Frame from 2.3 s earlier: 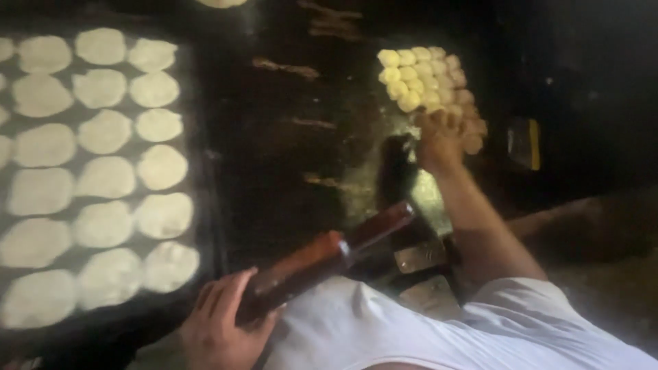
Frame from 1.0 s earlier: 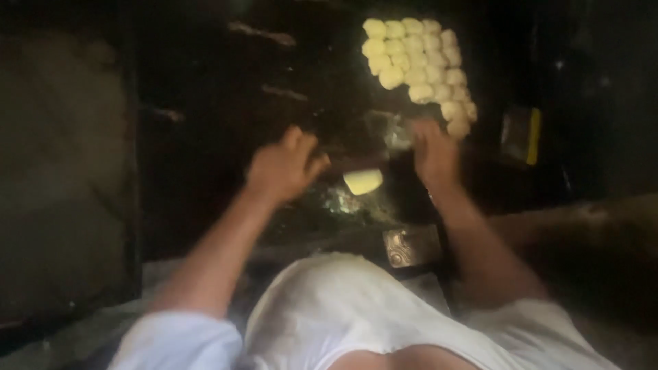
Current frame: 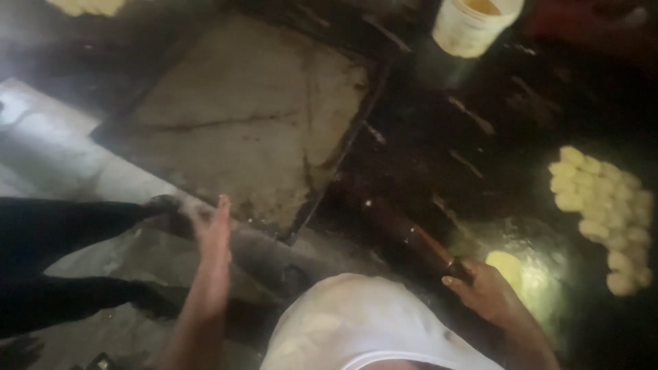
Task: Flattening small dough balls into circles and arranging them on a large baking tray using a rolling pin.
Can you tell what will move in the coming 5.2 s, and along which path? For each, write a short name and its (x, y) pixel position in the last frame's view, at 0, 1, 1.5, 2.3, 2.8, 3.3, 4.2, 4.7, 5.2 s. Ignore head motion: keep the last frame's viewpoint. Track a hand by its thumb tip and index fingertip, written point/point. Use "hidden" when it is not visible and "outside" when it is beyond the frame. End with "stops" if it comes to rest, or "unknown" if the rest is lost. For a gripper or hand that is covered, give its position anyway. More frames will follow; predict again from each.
dark wooden rolling pin: (419, 243) (376, 198) (365, 201) (313, 236) (248, 323) (226, 320) (434, 158) (445, 196) (463, 186)
large metal baking tray: (247, 123) (293, 110) (273, 127) (231, 228) (134, 365) (143, 337) (181, 211) (286, 115) (288, 92)
left hand: (227, 198)/(189, 211) (251, 171)/(242, 174) (239, 201)/(242, 209) (152, 363)/(166, 358) outside outside (98, 307)/(104, 296) (262, 176)/(232, 173) (259, 150)/(221, 144)
right hand: (443, 279)/(453, 271) (405, 234)/(412, 219) (404, 240)/(409, 226) (353, 268)/(362, 262) (291, 325)/(301, 323) (255, 335)/(254, 326) (430, 219)/(443, 200) (451, 249)/(460, 237) (461, 241)/(470, 231)

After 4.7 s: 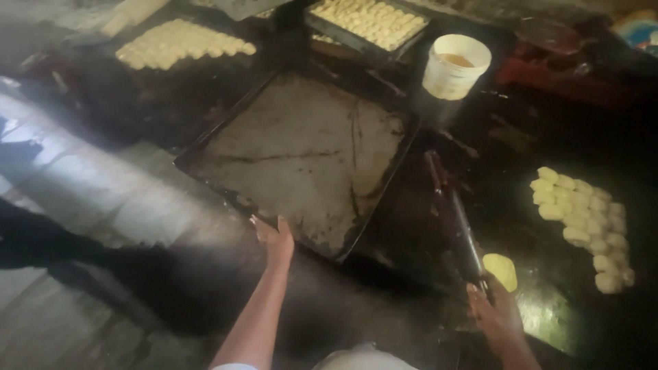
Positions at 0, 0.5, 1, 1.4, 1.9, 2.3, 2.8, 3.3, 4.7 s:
dark wooden rolling pin: (460, 234) (475, 225) (466, 247) (467, 284) (416, 235) (352, 233) (327, 248) (340, 237) (443, 238)
large metal baking tray: (300, 159) (305, 137) (330, 163) stops
small dough piece: (500, 271) (500, 271) (500, 271) (560, 297) (559, 313) (437, 261) (389, 266) (454, 246) (454, 246)
left hand: (282, 218)/(253, 215) (280, 193)/(244, 188) (386, 228)/(361, 183) (441, 291)/(448, 258) (404, 257)/(388, 226) (352, 264)/(334, 248) (327, 276)/(308, 260) (348, 266)/(326, 253) (434, 263)/(416, 232)
right hand: (470, 287)/(477, 275) (479, 279)/(486, 269) (494, 282)/(500, 259) (576, 303)/(564, 295) (573, 310)/(575, 304) (454, 262)/(450, 244) (416, 277)/(395, 262) (533, 272)/(524, 264) (499, 338)/(522, 296)

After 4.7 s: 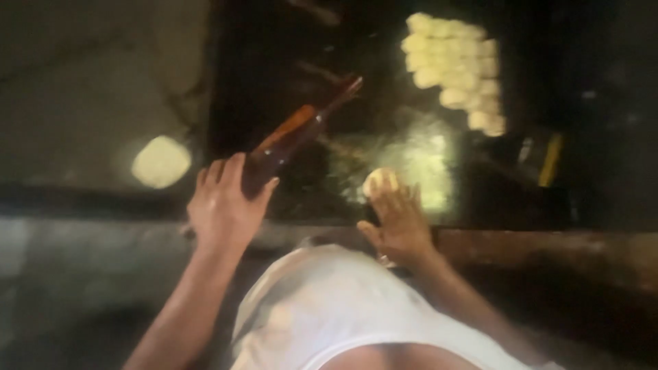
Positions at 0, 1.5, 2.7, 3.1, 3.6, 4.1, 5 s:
dark wooden rolling pin: (276, 150) (259, 256) (221, 207) (276, 179) (331, 171) (374, 198) (239, 276)
small dough piece: (380, 183) (345, 217) (237, 132) stops
small dough piece: hidden hidden (492, 110) (408, 172) (383, 184) (396, 180) (230, 122)
left hand: (273, 182)/(242, 153) (239, 284)/(221, 244) (209, 231)/(176, 204) (260, 208)/(237, 173) (310, 183)/(300, 151) (358, 207)/(358, 174) (227, 299)/(196, 265)
right hand: (360, 224)/(372, 179) (375, 198)/(372, 187) (485, 122)/(485, 110) (419, 175)/(426, 154) (390, 213)/(393, 193) (446, 201)/(441, 194) (247, 139)/(237, 128)

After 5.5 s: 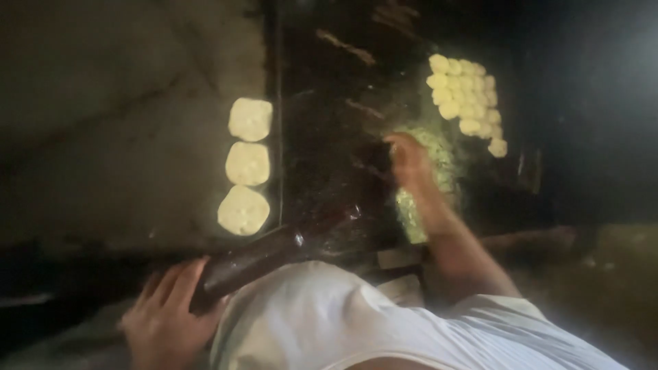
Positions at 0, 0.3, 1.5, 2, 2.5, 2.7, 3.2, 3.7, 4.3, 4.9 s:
dark wooden rolling pin: (247, 264) (270, 225) (374, 182) (331, 262) (214, 307) (208, 312) (256, 246) (252, 208) (343, 163) (317, 256)
small dough piece: (470, 126) (450, 105) (402, 206) (379, 211) (177, 119) (173, 75) stops
small dough piece: hidden hidden (426, 123) (426, 123) (426, 123) (426, 123) (439, 109) (372, 191) (360, 187) (357, 202)
left hand: (223, 289)/(204, 257) (252, 253)/(225, 222) (364, 181)/(349, 150) (292, 280)/(309, 240) (202, 339)/(174, 302) (195, 346)/(163, 311) (233, 278)/(211, 242) (237, 239)/(210, 207) (317, 177)/(304, 145) (278, 268)/(298, 225)
right hand: (398, 141)/(388, 132) (467, 116)/(464, 109) (445, 170)/(450, 161) (389, 200)/(390, 190) (226, 119)/(222, 114) (258, 126)/(247, 126) (439, 124)/(434, 109) (366, 204)/(381, 163) (411, 152)/(410, 145) (368, 192)/(373, 177)

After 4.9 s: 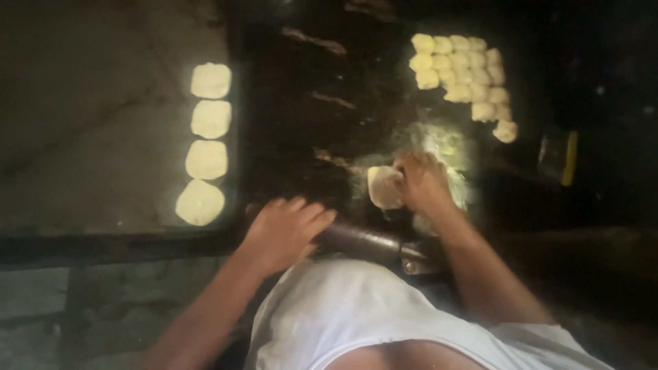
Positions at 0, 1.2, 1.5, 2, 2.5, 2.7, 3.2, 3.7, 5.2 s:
dark wooden rolling pin: (350, 239) (240, 252) (270, 216) (291, 177) (366, 159) (367, 143) (351, 237) (221, 274) (278, 169)
small dough piece: (386, 187) (207, 65) stops
small dough piece: (427, 79) (427, 79) (434, 78) (382, 173) (385, 168) (384, 161) (383, 183) (227, 105) (209, 28)
small dough piece: hidden hidden (413, 71) (413, 71) (413, 71) (413, 71) (413, 71) (413, 71) (364, 177)
left hand: (314, 251)/(331, 211) (211, 284)/(191, 247) (245, 244)/(229, 207) (273, 205)/(252, 175) (345, 163)/(334, 144) (348, 128)/(336, 110) (321, 248)/(336, 211) (205, 310)/(177, 275) (261, 194)/(239, 166)
right hand: (394, 180)/(398, 165) (375, 102)/(366, 93) (440, 90)/(438, 79) (366, 208)/(370, 171) (426, 145)/(422, 139) (431, 123)/(430, 117) (382, 183)/(384, 164) (247, 86)/(243, 77) (343, 220)/(349, 179)

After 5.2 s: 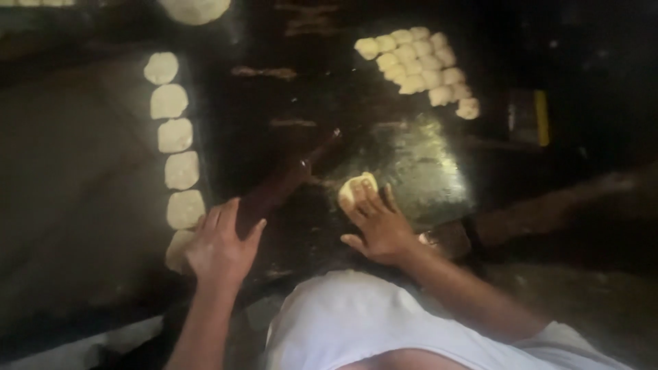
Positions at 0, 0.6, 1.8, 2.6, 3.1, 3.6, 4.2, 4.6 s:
dark wooden rolling pin: (272, 195) (352, 163) (244, 361) (244, 303) (271, 244) (335, 231) (351, 250) (283, 330)
small dough piece: (357, 191) (360, 185) (177, 279) (157, 278) stops
small dough piece: hidden hidden hidden hidden (373, 200) (369, 233) (366, 216) (364, 249)
left hand: (259, 222)/(234, 199) (321, 166)/(306, 151) outside/(190, 369) (223, 340)/(194, 311) (259, 282)/(225, 259) (308, 248)/(291, 216) (325, 267)/(322, 232) (261, 362)/(238, 320)
right hand: (345, 235)/(344, 193) (409, 132)/(407, 129) (192, 305)/(171, 307) (391, 150)/(384, 133) (383, 194)/(376, 183) (397, 231)/(393, 223) (400, 217)/(392, 209) (361, 257)/(356, 239)

